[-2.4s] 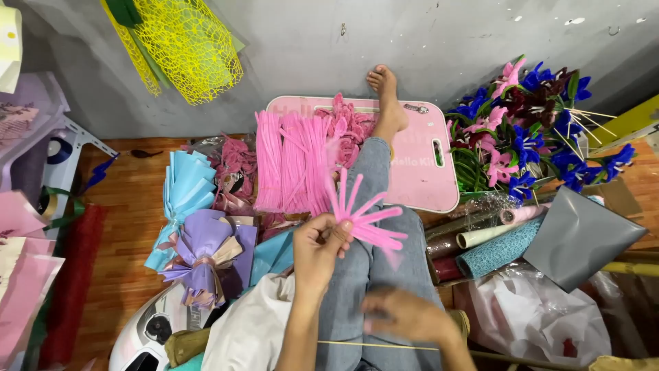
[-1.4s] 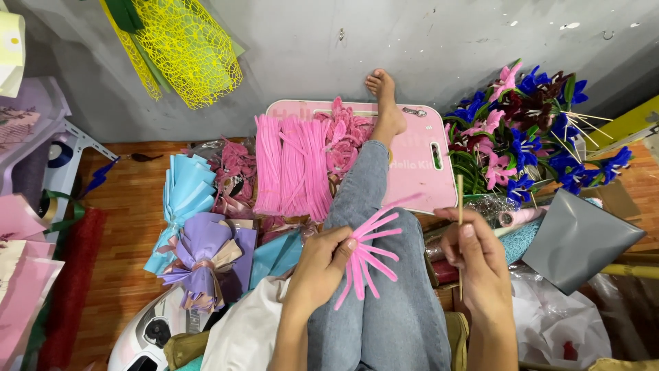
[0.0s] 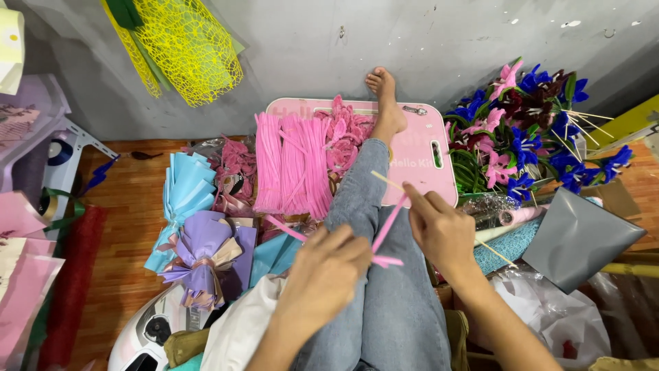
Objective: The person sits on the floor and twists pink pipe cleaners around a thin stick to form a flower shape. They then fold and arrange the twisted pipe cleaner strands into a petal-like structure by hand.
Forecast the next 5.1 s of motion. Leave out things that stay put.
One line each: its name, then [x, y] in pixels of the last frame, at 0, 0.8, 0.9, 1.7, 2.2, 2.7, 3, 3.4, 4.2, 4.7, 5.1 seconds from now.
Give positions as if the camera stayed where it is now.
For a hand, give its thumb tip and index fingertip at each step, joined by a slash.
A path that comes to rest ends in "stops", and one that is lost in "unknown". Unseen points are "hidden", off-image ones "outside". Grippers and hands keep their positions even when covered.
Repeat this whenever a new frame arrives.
pink pipe cleaner fan: [374, 253] [357, 230] [350, 231] [367, 229] [362, 223] [369, 227] [360, 235] [366, 237] [364, 245] [358, 204] [368, 234]
thin wooden stick: [445, 220] [450, 236] [433, 247] [452, 229] [438, 210] [441, 211] [429, 240] [433, 245] [429, 247] [428, 243] [435, 232]
left hand: [366, 259]/[364, 258] [336, 235]/[339, 236] [330, 226]/[334, 229] [350, 243]/[350, 247] [353, 231]/[347, 239] [361, 234]/[352, 242] [355, 230]/[347, 240] [361, 229]/[356, 236] [364, 232]/[358, 239] [348, 206]/[348, 213] [367, 233]/[358, 239]
right hand: [416, 202]/[406, 183] [405, 242]/[394, 246] [398, 265]/[393, 276] [415, 217]/[407, 212] [413, 208]/[399, 200] [411, 212]/[402, 209] [399, 247]/[388, 255] [405, 251]/[396, 260] [394, 246]/[388, 257] [400, 221]/[389, 216] [402, 235]/[387, 235]

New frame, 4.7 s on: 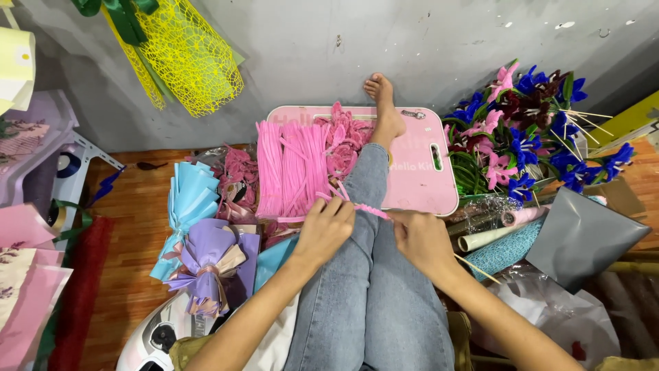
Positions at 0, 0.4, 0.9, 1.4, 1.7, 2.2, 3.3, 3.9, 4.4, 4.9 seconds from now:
pink pipe cleaner fan: [357, 207] [368, 236] [359, 211] [345, 216] [376, 226] [374, 241] [358, 219] [361, 230] [360, 226] [335, 208]
thin wooden stick: [428, 244] [434, 232] [412, 235] [441, 266] [437, 270] [441, 205] [446, 241] [447, 237] [455, 239] [467, 221]
left hand: [348, 209]/[348, 216] [366, 235]/[358, 242] [349, 214]/[347, 218] [372, 244]/[368, 248] [363, 219]/[363, 223] [368, 242]/[367, 247] [354, 220]/[354, 222] [359, 232]/[365, 227] [357, 225]/[360, 222] [330, 207]/[330, 204]
right hand: [400, 223]/[388, 219] [401, 236]/[386, 237] [393, 227]/[384, 221] [401, 258]/[397, 258] [397, 247]/[392, 253] [405, 224]/[399, 235] [402, 227]/[383, 219] [401, 236]/[396, 232] [401, 236]/[406, 245] [429, 208]/[424, 214]

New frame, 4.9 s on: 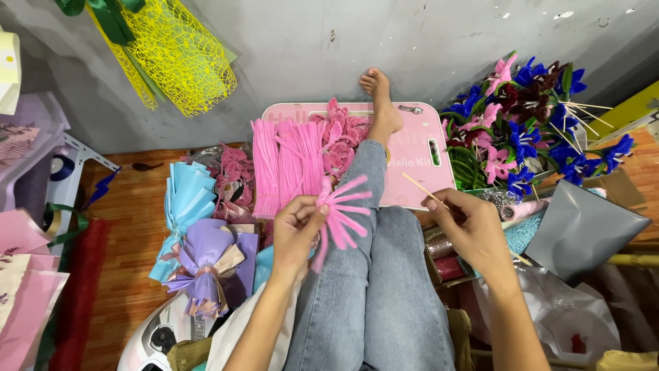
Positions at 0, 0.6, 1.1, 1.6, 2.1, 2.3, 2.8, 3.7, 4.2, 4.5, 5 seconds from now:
pink pipe cleaner fan: [332, 207] [376, 248] [372, 259] [373, 261] [378, 258] [386, 262] [382, 270] [345, 225] [328, 221] [332, 223] [334, 227]
thin wooden stick: [466, 218] [437, 235] [420, 249] [448, 250] [505, 235] [515, 249] [519, 266] [475, 250] [428, 269] [421, 258] [429, 249]
left hand: [326, 206]/[327, 203] [374, 249]/[375, 245] [371, 253]/[372, 255] [362, 256]/[366, 259] [366, 252]/[362, 261] [383, 254]/[375, 261] [375, 261]/[369, 267] [341, 229]/[343, 223] [319, 227]/[322, 216] [326, 230]/[327, 217] [328, 234]/[330, 222]
right hand: [428, 206]/[423, 211] [397, 247]/[396, 236] [399, 257]/[396, 264] [429, 252]/[429, 256] [483, 241]/[482, 246] [494, 252]/[498, 255] [493, 267]/[503, 272] [485, 236]/[452, 223] [436, 250]/[409, 217] [427, 240]/[409, 210] [436, 232]/[417, 209]

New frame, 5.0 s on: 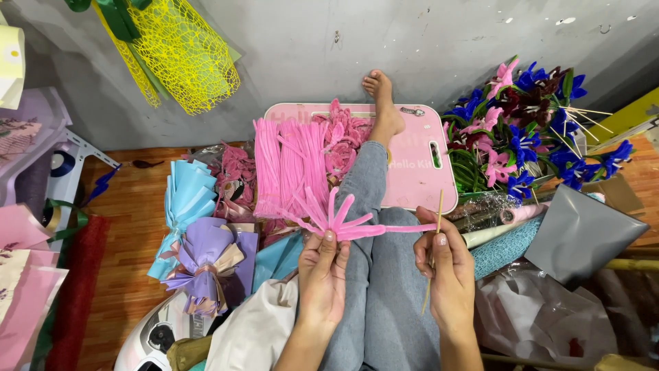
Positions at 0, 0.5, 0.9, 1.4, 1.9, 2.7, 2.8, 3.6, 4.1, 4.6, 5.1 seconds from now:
pink pipe cleaner fan: [337, 228] [340, 230] [398, 278] [353, 224] [374, 230] [355, 230] [352, 237] [372, 249] [367, 252] [358, 240] [361, 231]
thin wooden stick: [432, 251] [432, 249] [426, 242] [425, 232] [415, 276] [422, 278] [431, 251] [449, 259] [422, 238] [436, 260] [434, 254]
left hand: [330, 235]/[332, 224] [335, 237]/[336, 231] [390, 273]/[399, 271] [346, 221]/[347, 218] [377, 232]/[366, 232] [362, 237]/[357, 233] [361, 236]/[353, 238] [371, 235]/[378, 251] [371, 246]/[369, 252] [364, 239]/[359, 235] [371, 233]/[363, 229]
right hand: [439, 234]/[420, 211] [436, 231]/[420, 212] [397, 220]/[388, 200] [429, 236]/[413, 249] [388, 298]/[374, 313] [398, 289]/[380, 289] [418, 255]/[407, 241] [409, 254]/[392, 240] [413, 234]/[401, 221] [417, 260]/[399, 251] [413, 252]/[393, 255]

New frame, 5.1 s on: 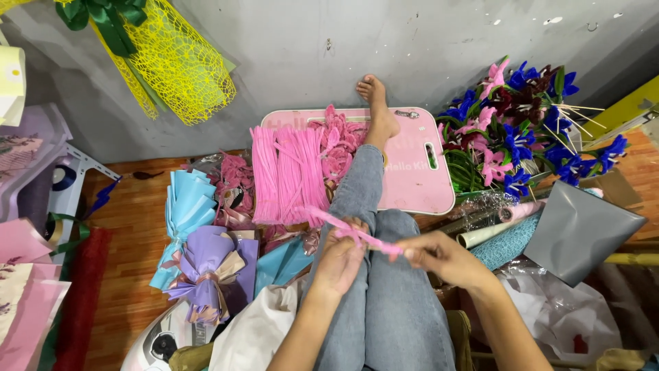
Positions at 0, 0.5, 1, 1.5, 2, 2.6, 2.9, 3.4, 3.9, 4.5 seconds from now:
pink pipe cleaner fan: [355, 233] [359, 224] [372, 227] [372, 216] [372, 220] [370, 222] [377, 225] [375, 224] [373, 226] [361, 230]
thin wooden stick: [427, 254] [419, 253] [440, 256] [415, 241] [441, 244] [411, 270] [434, 268] [444, 263] [422, 255] [411, 261]
left hand: [364, 235]/[357, 231] [365, 227]/[366, 222] [376, 225]/[372, 225] [373, 210]/[371, 214] [381, 222]/[380, 220] [367, 211]/[373, 217] [372, 221]/[369, 222] [373, 221]/[364, 224] [375, 226]/[365, 227] [355, 227]/[351, 232]
right hand: [406, 252]/[387, 256] [393, 256]/[381, 262] [408, 253]/[405, 255] [403, 229]/[391, 218] [416, 242]/[396, 238] [395, 239]/[383, 244] [402, 245]/[393, 250] [409, 245]/[401, 249] [404, 243]/[399, 252] [392, 247]/[395, 263]

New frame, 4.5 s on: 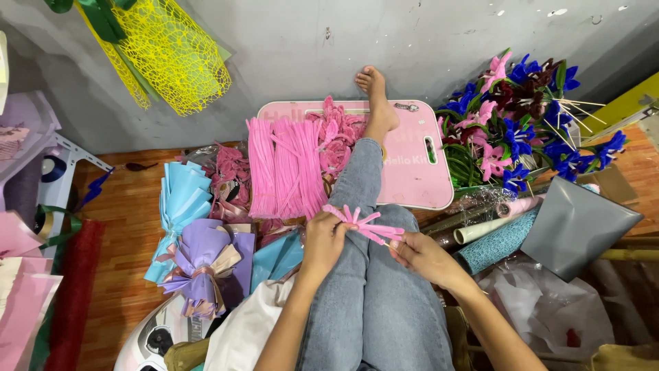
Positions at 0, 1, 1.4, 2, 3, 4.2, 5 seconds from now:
pink pipe cleaner fan: [360, 226] [350, 220] [367, 232] [366, 233] [359, 236] [328, 219] [364, 242]
thin wooden stick: [412, 258] [349, 361] [375, 341] stops
left hand: [354, 223]/[350, 229] [348, 226]/[342, 235] [368, 238]/[369, 231] [366, 239]/[369, 234] [356, 239]/[366, 235] [338, 228]/[346, 228] [369, 247]/[371, 249]
right hand: [392, 243]/[395, 260] [347, 347]/[347, 335] [408, 264]/[408, 258] [398, 280]/[399, 280] [466, 246]/[467, 255] [409, 246]/[405, 241] [457, 250]/[450, 267]

